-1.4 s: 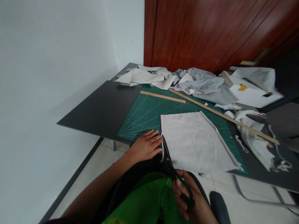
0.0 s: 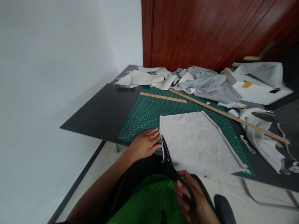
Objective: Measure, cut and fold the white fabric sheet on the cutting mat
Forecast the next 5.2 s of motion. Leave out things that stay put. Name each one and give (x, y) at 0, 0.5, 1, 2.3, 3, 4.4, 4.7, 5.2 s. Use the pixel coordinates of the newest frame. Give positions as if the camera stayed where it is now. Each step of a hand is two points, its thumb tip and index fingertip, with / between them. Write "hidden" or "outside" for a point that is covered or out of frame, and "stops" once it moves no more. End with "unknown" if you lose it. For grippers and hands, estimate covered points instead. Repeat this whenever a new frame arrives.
black scissors: (173, 170) (170, 166) (170, 165) (169, 160) (170, 161) (167, 156) stops
left hand: (162, 147)/(163, 137) (162, 147)/(163, 136) (162, 147)/(163, 136) (162, 148)/(163, 137) (158, 132)/(162, 130) stops
right hand: (178, 179)/(175, 178) (171, 175)/(170, 174) (171, 175)/(170, 173) (171, 167)/(171, 167) (173, 168)/(170, 168) (169, 161)/(169, 161) stops

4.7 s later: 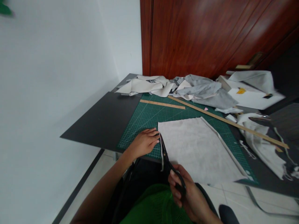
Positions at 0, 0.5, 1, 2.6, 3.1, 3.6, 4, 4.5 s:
white fabric sheet: (196, 151) (196, 151) (196, 151) (203, 154) stops
black scissors: (168, 164) (168, 163) (171, 169) hidden (182, 187) stops
left hand: (158, 141)/(162, 138) (158, 141)/(162, 138) (159, 142)/(161, 137) (163, 170)/(162, 152) (162, 165)/(162, 152) (160, 161)/(162, 151) stops
right hand: (171, 169)/(170, 171) (171, 170)/(170, 170) (179, 177)/(174, 177) unknown

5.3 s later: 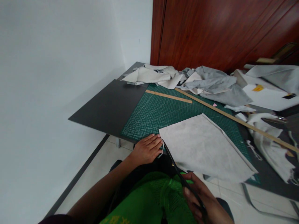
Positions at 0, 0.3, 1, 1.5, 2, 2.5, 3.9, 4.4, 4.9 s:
black scissors: (179, 174) (178, 172) (178, 170) (177, 170) (179, 170) (180, 169) (178, 165) stops
left hand: (160, 151)/(164, 143) (161, 151)/(164, 143) (161, 144)/(162, 136) (161, 144)/(162, 135) (160, 145)/(162, 139) (159, 144)/(162, 139) stops
right hand: (184, 185)/(181, 180) (185, 181)/(181, 178) (184, 181)/(180, 177) (184, 181)/(180, 177) (187, 180)/(184, 179) (189, 179)/(185, 178) (185, 174)/(180, 174) stops

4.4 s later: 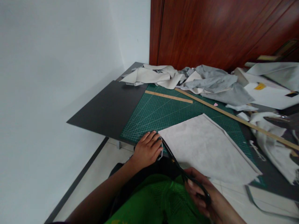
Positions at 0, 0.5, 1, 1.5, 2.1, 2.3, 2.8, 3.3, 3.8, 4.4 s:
white fabric sheet: (207, 149) (207, 150) (207, 150) (209, 151) (209, 151) (209, 151) (209, 151) (205, 150) (207, 147) (189, 127)
black scissors: (179, 169) (179, 169) (178, 169) (200, 155) (203, 135) (204, 135) (210, 141) (210, 141) (204, 135) (196, 115)
thin white fabric strip: (162, 151) (162, 151) (161, 147) (161, 156) (157, 154) (154, 154) (174, 156) (218, 146) (253, 139) (253, 139)
left hand: (161, 148)/(162, 142) (161, 148)/(162, 142) (166, 151)/(163, 142) (164, 145)/(163, 145) (159, 142)/(158, 145) (161, 145)/(158, 149) (186, 146)/(175, 148) (168, 141)/(173, 136) (170, 138)/(171, 130) (168, 108)/(164, 106)
right hand: (187, 178)/(183, 176) (187, 179)/(183, 175) (188, 178)/(183, 174) (200, 164)/(199, 157) (210, 151)/(200, 142) (208, 150)/(197, 140) (172, 168)/(166, 149) unknown

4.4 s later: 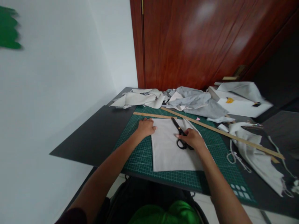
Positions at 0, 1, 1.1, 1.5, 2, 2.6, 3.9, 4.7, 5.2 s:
white fabric sheet: (178, 144) (162, 140) (162, 140) (164, 141) (163, 141) (162, 140) (163, 138) (164, 152) (163, 152)
black scissors: (181, 133) (203, 124) (205, 125) (203, 128) (209, 127) (204, 129) stops
left hand: (156, 128)/(152, 126) (143, 115)/(141, 117) (143, 115)/(142, 117) (143, 116)/(143, 117) (143, 115)/(141, 115) (144, 117)/(142, 121) (142, 115)/(142, 117) (168, 124)/(167, 126) (166, 123)/(166, 128)
right hand: (176, 135)/(184, 136) (200, 123)/(202, 130) (202, 124)/(204, 131) (205, 128)/(206, 133) (211, 128)/(211, 133) (179, 127)/(179, 126) (189, 115)/(187, 120) (168, 123)/(166, 123) (166, 128)/(163, 124)

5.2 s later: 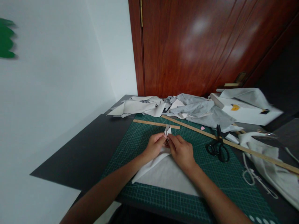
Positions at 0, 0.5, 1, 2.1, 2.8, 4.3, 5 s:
white fabric sheet: (167, 169) (166, 170) (166, 173) (168, 173) (187, 169) (171, 154) (171, 148)
left hand: (169, 135)/(169, 140) (168, 135)/(168, 140) (168, 135)/(170, 139) (172, 143)/(167, 150) (180, 173)/(181, 144) (165, 141)/(161, 146) (151, 139)/(148, 137)
right hand: (170, 141)/(166, 135) (168, 141)/(164, 135) (170, 139)/(164, 136) (171, 138)/(171, 140) (207, 123)/(205, 125) (194, 128)/(194, 131) (192, 132)/(193, 134)

